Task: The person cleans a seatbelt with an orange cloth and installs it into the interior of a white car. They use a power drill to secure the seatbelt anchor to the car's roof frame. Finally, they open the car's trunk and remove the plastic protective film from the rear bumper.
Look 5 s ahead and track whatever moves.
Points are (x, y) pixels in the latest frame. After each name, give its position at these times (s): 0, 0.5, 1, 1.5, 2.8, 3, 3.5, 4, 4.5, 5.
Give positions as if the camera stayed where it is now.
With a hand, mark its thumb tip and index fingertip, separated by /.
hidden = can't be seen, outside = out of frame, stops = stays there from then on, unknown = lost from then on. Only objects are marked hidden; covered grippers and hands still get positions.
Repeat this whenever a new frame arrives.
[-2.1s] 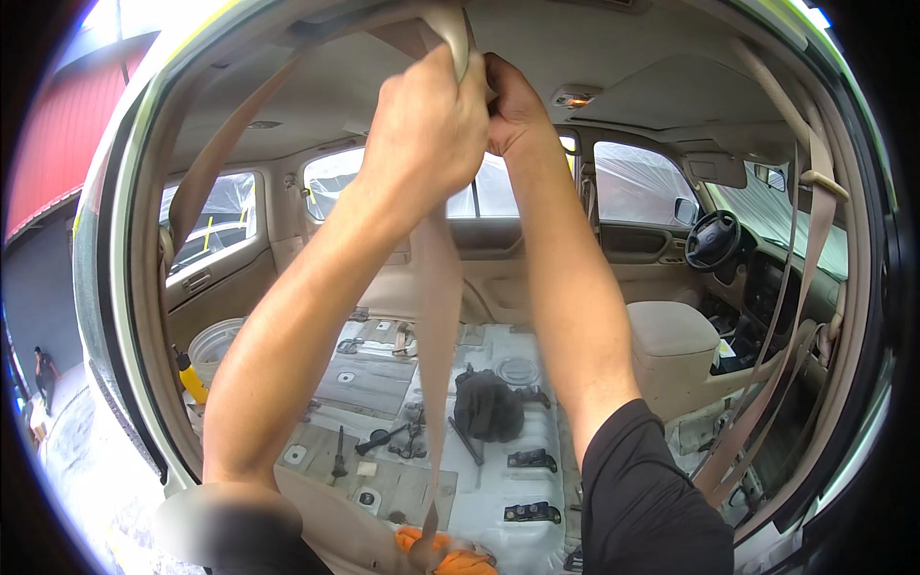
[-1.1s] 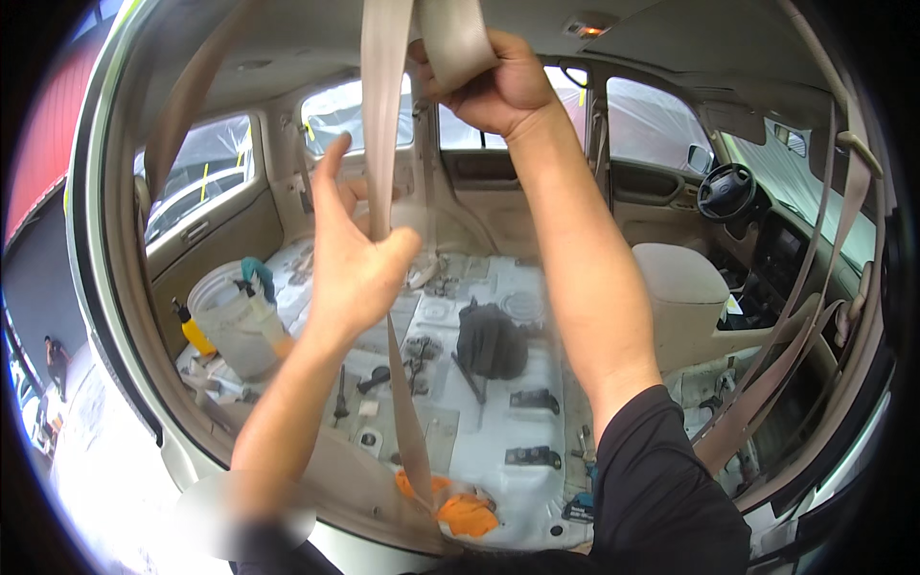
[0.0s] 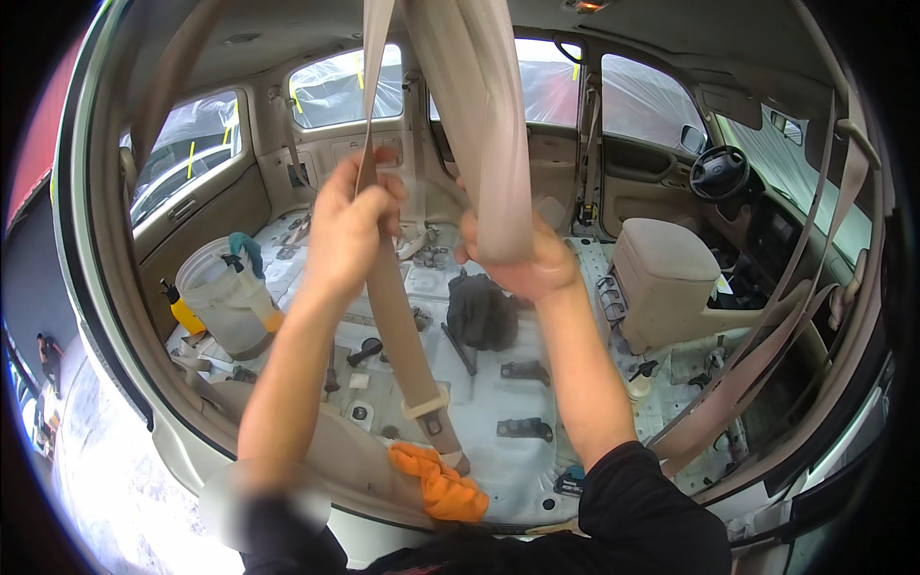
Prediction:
beige seatbelt: (474, 144) (493, 192) (509, 224) (495, 219) (441, 211) (457, 207) (458, 156) (407, 163) (431, 156) (443, 167)
left hand: (388, 210)/(391, 166) (410, 316)/(415, 308) (421, 274)/(422, 236) (444, 287)/(444, 237) (437, 292)/(457, 267) (467, 300)/(496, 266) (458, 310)/(481, 294) (373, 320)/(371, 303) (439, 342)/(403, 297) (366, 316)/(346, 275)
right hand: (517, 223)/(465, 179) (516, 264)/(470, 204) (532, 319)/(506, 266) (525, 326)/(503, 280) (500, 280)/(480, 275) (497, 273)/(480, 267) (480, 257)/(483, 229) (510, 233)/(501, 232) (459, 288)/(457, 272) (477, 269)/(482, 249)

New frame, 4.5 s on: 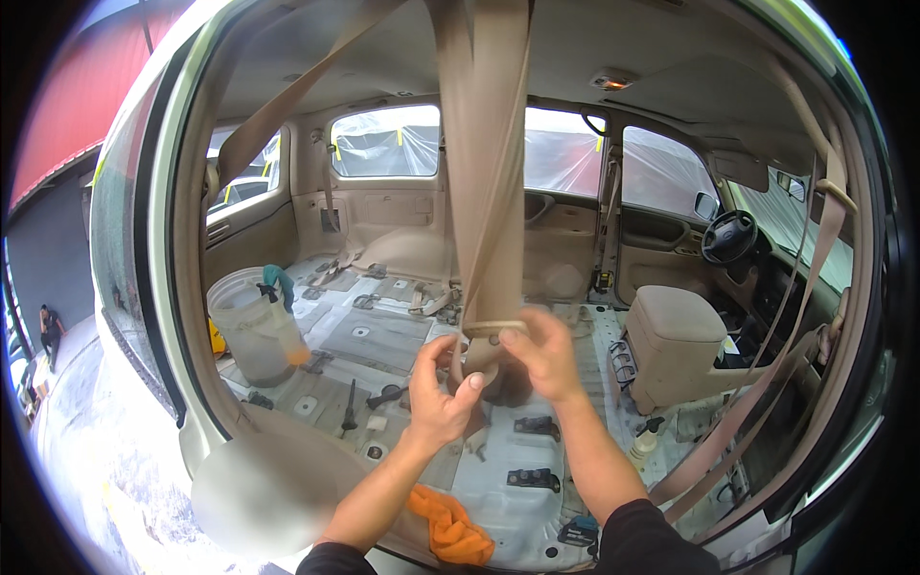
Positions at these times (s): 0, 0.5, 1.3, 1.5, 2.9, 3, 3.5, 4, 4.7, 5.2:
beige seatbelt: (489, 223) (497, 233) (491, 264) (482, 260) (495, 252) (493, 246) (528, 236) (508, 253) (518, 241) (518, 256)
left hand: (482, 378)/(453, 339) (426, 349)/(409, 314) (464, 348)/(448, 328) (457, 330)/(436, 327) (472, 355)/(464, 320) (454, 338)/(445, 308) (280, 118)/(268, 112) (294, 85)/(284, 90) (350, 118)/(340, 105) (291, 147)/(253, 109)
right hand: (505, 333)/(502, 321) (519, 319)/(523, 304) (541, 340)/(516, 316) (493, 377)/(490, 358) (557, 330)/(559, 321) (544, 334)/(546, 328) (528, 339)/(534, 321) (510, 334)/(516, 327) (513, 340)/(526, 331) (495, 335)/(500, 319)

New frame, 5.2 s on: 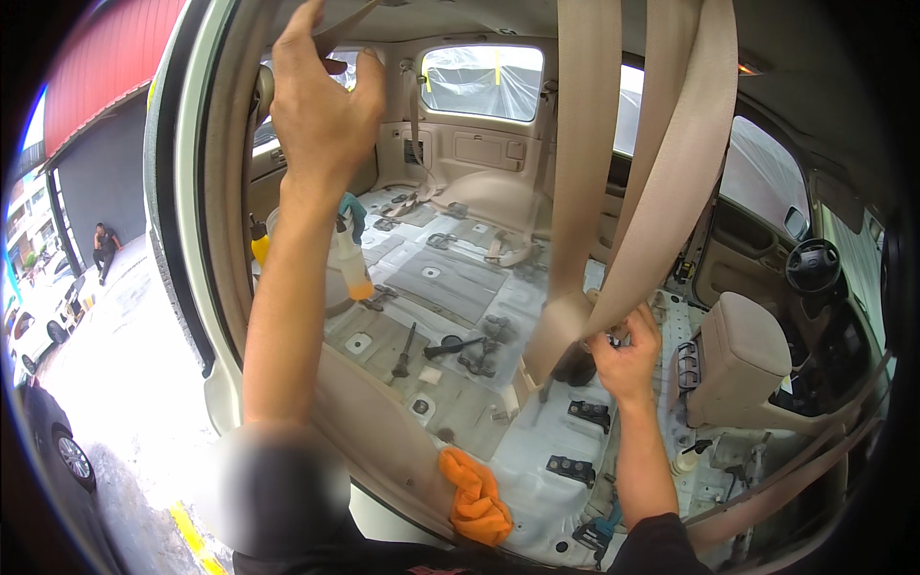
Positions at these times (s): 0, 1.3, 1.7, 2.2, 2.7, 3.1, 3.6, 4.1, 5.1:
beige seatbelt: (640, 237) (576, 245) (587, 244) (587, 240) (575, 244) (593, 253) (612, 248) stops
left hand: (377, 49)/outside (517, 429)/(488, 381) (490, 391)/(491, 385) (530, 300)/(499, 257) (523, 227)/(487, 205) (553, 408)/(542, 373) (521, 328)/(521, 317) (514, 340)/(518, 334) (574, 341)/(547, 309)
right hand: (594, 324)/(604, 307) (569, 339)/(582, 301) (581, 334)/(595, 305) (583, 358)/(583, 328) (583, 375)/(585, 354) (591, 375)/(594, 354) (583, 396)/(586, 372) (592, 402)/(594, 397) (610, 335)/(610, 338)

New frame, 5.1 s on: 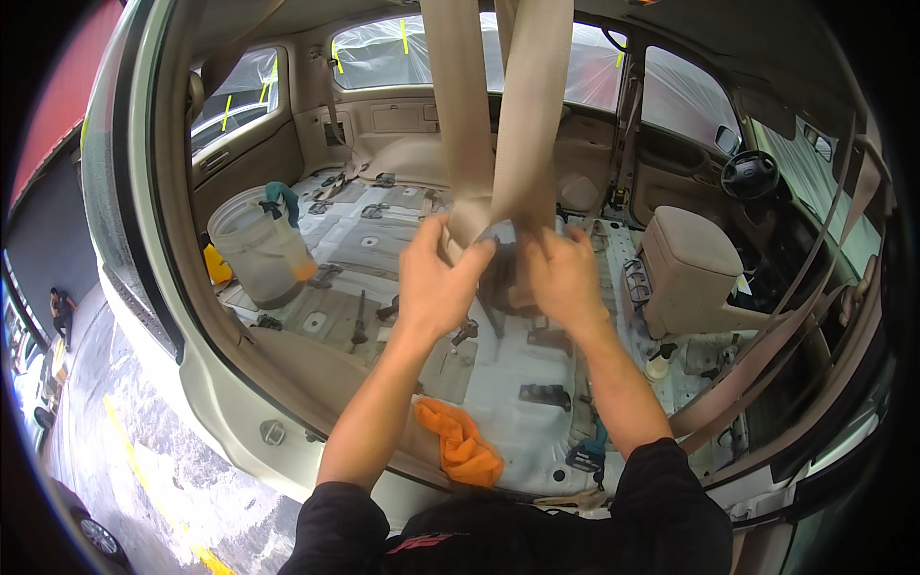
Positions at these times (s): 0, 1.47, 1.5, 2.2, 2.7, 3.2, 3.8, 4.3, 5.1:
beige seatbelt: (503, 165) (484, 174) (487, 175) (516, 188) (515, 181) (496, 178) (489, 142) (494, 149) (495, 193)
left hand: (486, 245)/(460, 227) (425, 209)/(462, 201) (434, 212)/(463, 205) (506, 267)/(487, 237) (516, 275)/(496, 246) (490, 272)/(472, 238) (386, 338)/(390, 353) (399, 373)/(401, 381) (450, 486)/(442, 492)
right hand: (525, 238)/(527, 244) (500, 349)/(484, 316) (501, 349)/(486, 313) (503, 340)/(527, 296) (524, 336)/(556, 297) (525, 337)/(538, 286) (553, 292)/(578, 245) (499, 170)/(493, 145) (529, 415)/(530, 408)

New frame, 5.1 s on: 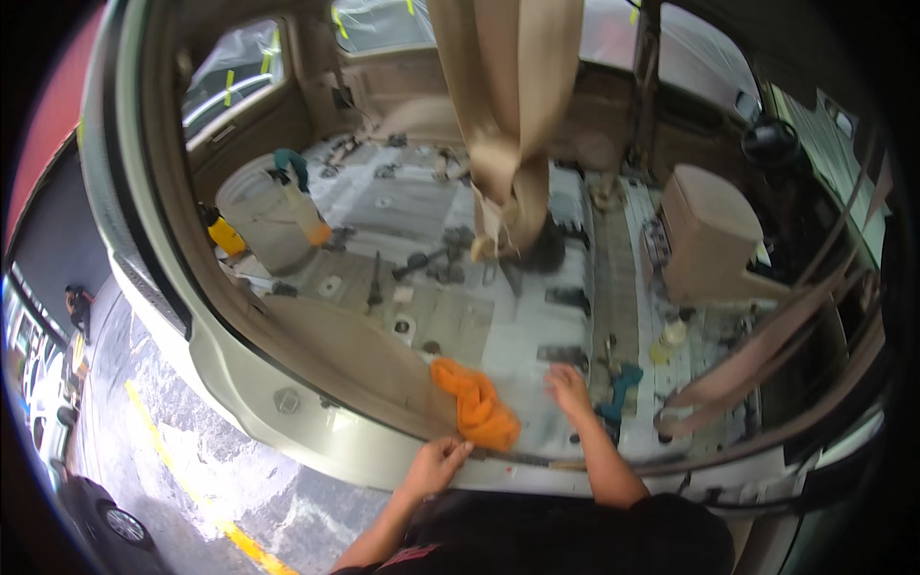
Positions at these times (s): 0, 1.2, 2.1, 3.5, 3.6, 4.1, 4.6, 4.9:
orange cloth: (477, 405) (478, 394) (511, 485) (464, 350) stops
white car door with beige inner panel: (765, 546) (765, 546) (765, 546) (765, 546) (765, 546) outside outside outside
left hand: (469, 450)/(460, 455) (490, 453)/(505, 424) (500, 493)/(506, 491) outside unknown
right hand: (550, 377)/(551, 369) (466, 563)/(477, 564) (537, 493)/(534, 488) unknown

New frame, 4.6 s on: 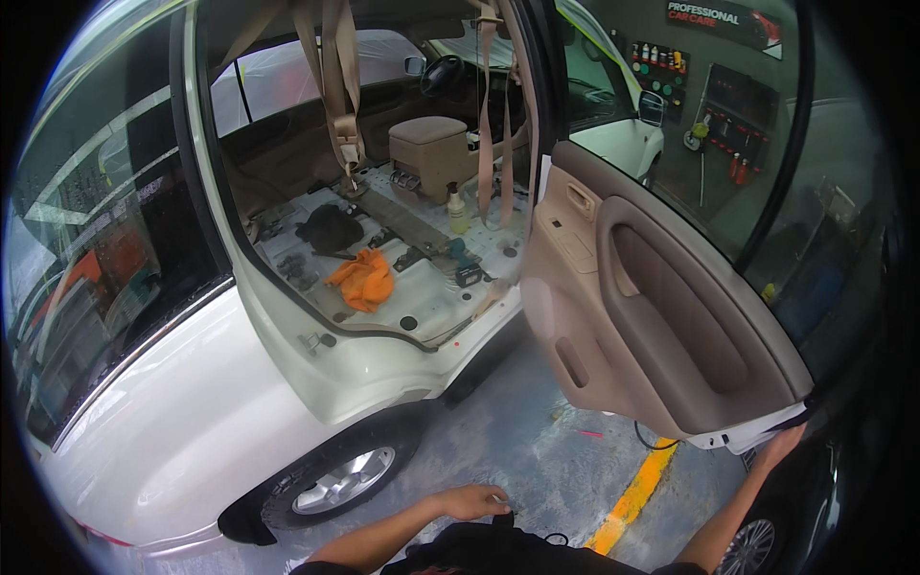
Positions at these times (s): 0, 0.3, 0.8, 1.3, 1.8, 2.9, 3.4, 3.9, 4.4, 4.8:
white car door with beige inner panel: (668, 295) (658, 302) (602, 341) (577, 348) (624, 343) (386, 332) (407, 305) (407, 305) hidden hidden
left hand: (509, 509)/(503, 498) (461, 534)/(462, 520) (400, 574)/(405, 557) (371, 565)/(371, 551) (410, 535)/(412, 518) (340, 559)/(338, 548) outside/(338, 572) unknown
right hand: (802, 419)/(806, 407) (780, 456)/(787, 444) (656, 491)/(679, 466) (606, 503)/(651, 472) (711, 498)/(729, 460) (291, 366)/(332, 325) (309, 327)/(339, 297) outside/(378, 552) outside (184, 571)/(186, 561)

